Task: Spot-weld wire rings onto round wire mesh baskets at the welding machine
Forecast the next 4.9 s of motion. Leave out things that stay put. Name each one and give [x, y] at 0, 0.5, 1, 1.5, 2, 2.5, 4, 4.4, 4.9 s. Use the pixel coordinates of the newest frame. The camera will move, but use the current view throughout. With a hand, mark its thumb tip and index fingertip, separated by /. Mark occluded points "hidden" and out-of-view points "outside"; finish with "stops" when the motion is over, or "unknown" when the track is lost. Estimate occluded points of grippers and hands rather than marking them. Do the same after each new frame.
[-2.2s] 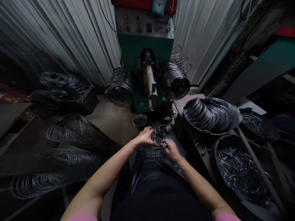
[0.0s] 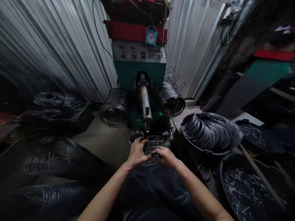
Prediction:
round wire mesh basket: [153, 150] [148, 144] [147, 139] [147, 136] [146, 135] [145, 134] [150, 151] [148, 149] [147, 144]
handful of small metal pieces: hidden hidden hidden hidden [167, 144] [172, 156] hidden hidden hidden
left hand: [149, 155]/[148, 142] [145, 146]/[144, 135] [146, 139]/[143, 129] [146, 135]/[142, 126] [146, 135]/[142, 123] [141, 139]/[133, 127] [149, 156]/[146, 136] [147, 154]/[144, 135] [146, 145]/[142, 129]
right hand: [156, 157]/[151, 154] [151, 148]/[146, 146] [150, 140]/[146, 138] [154, 132]/[153, 133] [166, 139]/[166, 138] [172, 150]/[173, 150] [153, 157]/[149, 153] [150, 153]/[147, 152] [149, 144]/[146, 143]

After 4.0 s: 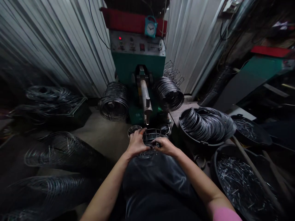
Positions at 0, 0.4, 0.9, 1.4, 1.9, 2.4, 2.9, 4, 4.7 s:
round wire mesh basket: [151, 142] [148, 141] [147, 136] [147, 131] [146, 128] [146, 128] [146, 128] [149, 143] [151, 144]
handful of small metal pieces: hidden hidden hidden hidden [164, 145] [169, 146] [174, 147] [168, 160] hidden
left hand: [150, 147]/[147, 128] [147, 145]/[145, 127] [146, 137]/[142, 122] [145, 132]/[141, 118] [145, 129]/[139, 116] [145, 127]/[139, 115] [146, 127]/[141, 115] [146, 149]/[139, 133] [148, 149]/[145, 132]
right hand: [153, 148]/[150, 144] [151, 144]/[148, 143] [149, 136]/[147, 135] [150, 131]/[146, 129] [162, 141]/[162, 141] unknown

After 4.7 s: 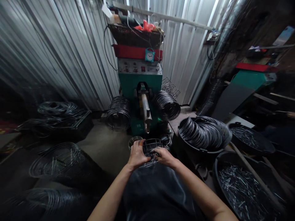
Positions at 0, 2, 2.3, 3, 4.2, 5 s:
round wire mesh basket: [151, 152] hidden [144, 137] [146, 144] [153, 154] [150, 150]
right hand: [153, 156]/[149, 154] [170, 156]/[169, 156] [173, 156]/[173, 155] [168, 162]/[167, 162] [155, 161]/[152, 156] [152, 155]/[149, 153]

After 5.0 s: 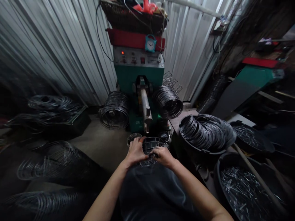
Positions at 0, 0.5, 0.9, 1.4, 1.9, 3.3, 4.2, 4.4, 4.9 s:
round wire mesh basket: [150, 151] [146, 146] [146, 142] [147, 139] [146, 135] [144, 138] [151, 152] [150, 154] [146, 159]
handful of small metal pieces: hidden hidden hidden [165, 158] [171, 161] [175, 175] hidden hidden hidden
left hand: [147, 155]/[146, 138] [146, 144]/[144, 131] [146, 139]/[142, 127] [146, 138]/[143, 125] [147, 134]/[141, 123] [139, 142]/[134, 133] [148, 158]/[146, 139] [148, 160]/[146, 142] [146, 164]/[143, 144]
right hand: [152, 156]/[149, 154] [149, 144]/[147, 143] [149, 139]/[146, 138] [163, 154]/[164, 153] [168, 155]/[169, 155] [172, 174]/[170, 173] [156, 158]/[151, 154] [155, 159]/[150, 156] [151, 165]/[148, 162]

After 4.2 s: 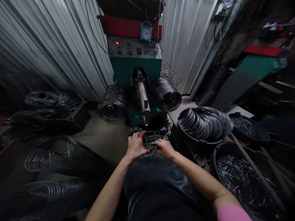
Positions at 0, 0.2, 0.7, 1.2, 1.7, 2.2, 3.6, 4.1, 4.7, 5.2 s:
round wire mesh basket: [150, 143] [150, 145] [146, 150] [146, 149] [147, 142] [147, 135] [147, 131] [146, 129] [146, 129] [147, 127]
handful of small metal pieces: hidden hidden hidden hidden hidden hidden hidden hidden [166, 146] [172, 153]
left hand: [148, 149]/[146, 131] [148, 150]/[146, 133] [146, 154]/[143, 136] [145, 153]/[141, 135] [145, 146]/[142, 130] [145, 136]/[142, 122] [145, 132]/[141, 117] [145, 127]/[139, 116] [144, 127]/[138, 116] [145, 128]/[136, 115]
right hand: [155, 148]/[151, 145] [155, 150]/[150, 146] [151, 154]/[148, 152] [150, 153]/[147, 151] [152, 146]/[147, 144] [149, 135]/[147, 134] [151, 129]/[149, 128] [150, 124]/[148, 124] [163, 144]/[164, 143] [171, 147]/[171, 147]

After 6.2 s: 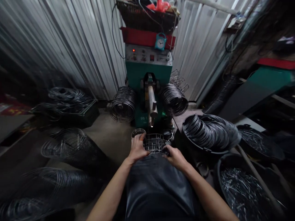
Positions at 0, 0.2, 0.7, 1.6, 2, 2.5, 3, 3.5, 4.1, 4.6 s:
round wire mesh basket: [153, 145] [155, 143] [156, 145] [154, 147] [155, 145] [151, 148] [151, 145] [150, 137] stops
handful of small metal pieces: [166, 150] [162, 144] hidden hidden hidden hidden hidden hidden hidden hidden
left hand: [148, 151]/[145, 133] [153, 150]/[152, 133] [153, 148]/[151, 132] [151, 149]/[152, 141] [151, 149]/[152, 139] [150, 141]/[150, 135] [151, 136]/[151, 133] [150, 127]/[150, 125] [150, 138]/[149, 123] [151, 133]/[148, 122]
right hand: [164, 155]/[162, 151] [160, 148]/[159, 144] [159, 148]/[154, 144] [156, 152]/[152, 149] [158, 151]/[153, 148] [157, 153]/[151, 151] [157, 150]/[151, 148] [154, 138]/[151, 138] [155, 137]/[152, 136] [155, 133]/[153, 131]

